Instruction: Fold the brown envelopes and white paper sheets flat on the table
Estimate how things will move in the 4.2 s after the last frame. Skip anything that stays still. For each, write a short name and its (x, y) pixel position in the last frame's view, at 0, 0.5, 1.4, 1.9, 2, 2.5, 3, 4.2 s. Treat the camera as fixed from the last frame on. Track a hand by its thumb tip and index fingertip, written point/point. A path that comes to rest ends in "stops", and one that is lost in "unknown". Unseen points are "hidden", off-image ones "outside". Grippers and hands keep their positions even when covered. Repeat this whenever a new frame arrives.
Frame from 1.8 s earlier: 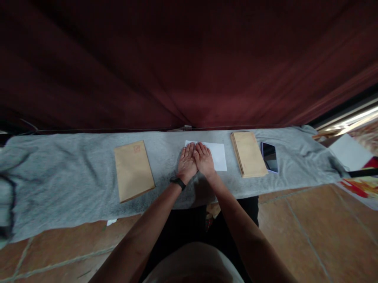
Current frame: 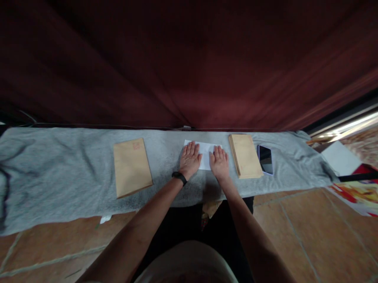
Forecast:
white folded paper sheet: (203, 156) (203, 156) (203, 156) (203, 156) (203, 156) (203, 156) (204, 156) (205, 168)
left hand: (200, 155)/(197, 145) (200, 156)/(198, 145) (194, 156)/(189, 146) (206, 157)/(202, 146) (202, 156)/(198, 145) (191, 158)/(186, 148) (191, 158)/(186, 148) (206, 196)/(207, 180)
right hand: (212, 156)/(215, 148) (205, 157)/(207, 148) (214, 157)/(218, 149) (214, 158)/(218, 149) (214, 158)/(218, 149) (217, 160)/(220, 152) (220, 164)/(222, 161) (224, 177)/(226, 172)

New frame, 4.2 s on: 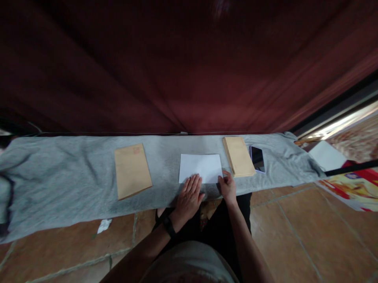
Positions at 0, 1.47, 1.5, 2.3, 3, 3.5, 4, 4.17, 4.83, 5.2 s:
left hand: (203, 194)/(204, 179) (193, 193)/(186, 177) (193, 193)/(185, 177) (202, 189)/(202, 175) (192, 187)/(187, 172) (199, 180)/(198, 167) (192, 176)/(190, 164) (190, 176)/(187, 164) (198, 173)/(197, 162) (198, 170)/(198, 160)
right hand: (220, 176)/(221, 172) (209, 188)/(214, 175) (210, 188)/(214, 175) (201, 181)/(201, 170) (210, 182)/(215, 170) (202, 176)/(202, 166) (205, 175)/(209, 165) (209, 176)/(212, 165) (202, 171)/(202, 161) (199, 168)/(199, 160)

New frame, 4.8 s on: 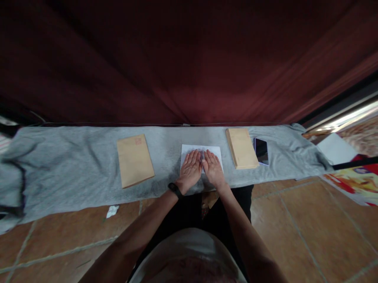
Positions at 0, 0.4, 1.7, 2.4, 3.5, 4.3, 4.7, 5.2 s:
left hand: (200, 165)/(199, 153) (200, 162)/(200, 151) (201, 156)/(200, 147) (190, 159)/(185, 149) (190, 157)/(187, 160) (192, 163)/(190, 151) (184, 161)/(182, 146) (199, 169)/(199, 158)
right hand: (204, 162)/(204, 153) (201, 159)/(202, 151) (202, 155)/(202, 148) (209, 158)/(212, 149) (198, 173)/(202, 156) (220, 164)/(219, 166) (225, 171)/(226, 165) (203, 177)/(201, 166)

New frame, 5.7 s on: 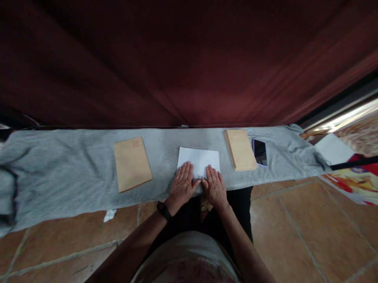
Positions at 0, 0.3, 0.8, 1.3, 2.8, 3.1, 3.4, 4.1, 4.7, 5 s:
left hand: (199, 182)/(192, 166) (190, 181)/(184, 167) (200, 172)/(202, 160) (191, 167)/(191, 155) (196, 163)/(193, 152) (193, 162)/(190, 151) (193, 162)/(189, 151) (201, 165)/(202, 155) (201, 170)/(204, 160) (200, 181)/(204, 169)
right hand: (203, 182)/(206, 169) (211, 182)/(214, 170) (200, 170)/(200, 159) (203, 167)/(206, 156) (207, 162)/(212, 153) (211, 164)/(216, 155) (201, 169)/(203, 158) (204, 175)/(206, 163) stops

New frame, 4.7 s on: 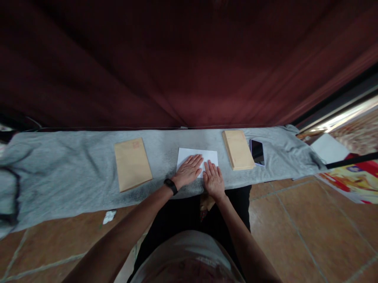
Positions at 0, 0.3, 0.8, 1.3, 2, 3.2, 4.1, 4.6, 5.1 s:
left hand: (200, 170)/(203, 160) (199, 180)/(202, 169) (198, 193)/(202, 178) (199, 194)/(201, 179) (199, 193)/(202, 178) (186, 186)/(180, 171) (191, 167)/(189, 155) (199, 168)/(199, 157) (197, 164)/(197, 153)
right hand: (204, 174)/(205, 163) (205, 174)/(205, 163) (203, 174)/(202, 165) (197, 168)/(195, 159) (198, 160)/(199, 151) (214, 171)/(219, 162) (205, 174)/(209, 163) (200, 168)/(200, 159) (201, 164)/(201, 155)

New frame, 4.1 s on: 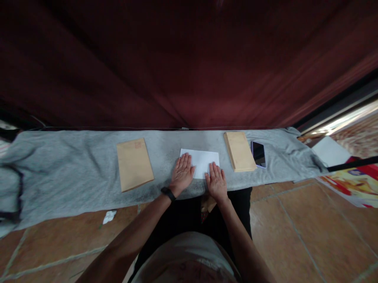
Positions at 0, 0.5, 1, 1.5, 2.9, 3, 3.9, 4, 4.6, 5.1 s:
left hand: (193, 168)/(190, 156) (200, 169)/(201, 158) (199, 165)/(198, 154) (191, 163)/(188, 151) (187, 167)/(181, 157) (187, 168)/(183, 157) (186, 174)/(182, 162) (189, 174)/(186, 162) (192, 168)/(190, 157) (186, 170)/(181, 159)
right hand: (207, 175)/(210, 165) (201, 169)/(202, 160) (202, 165)/(203, 156) (208, 165)/(212, 156) (217, 171)/(220, 170) (217, 171)/(219, 172) (219, 171)/(220, 171) (218, 170)/(220, 167) (212, 171)/(217, 163) (216, 169)/(217, 171)

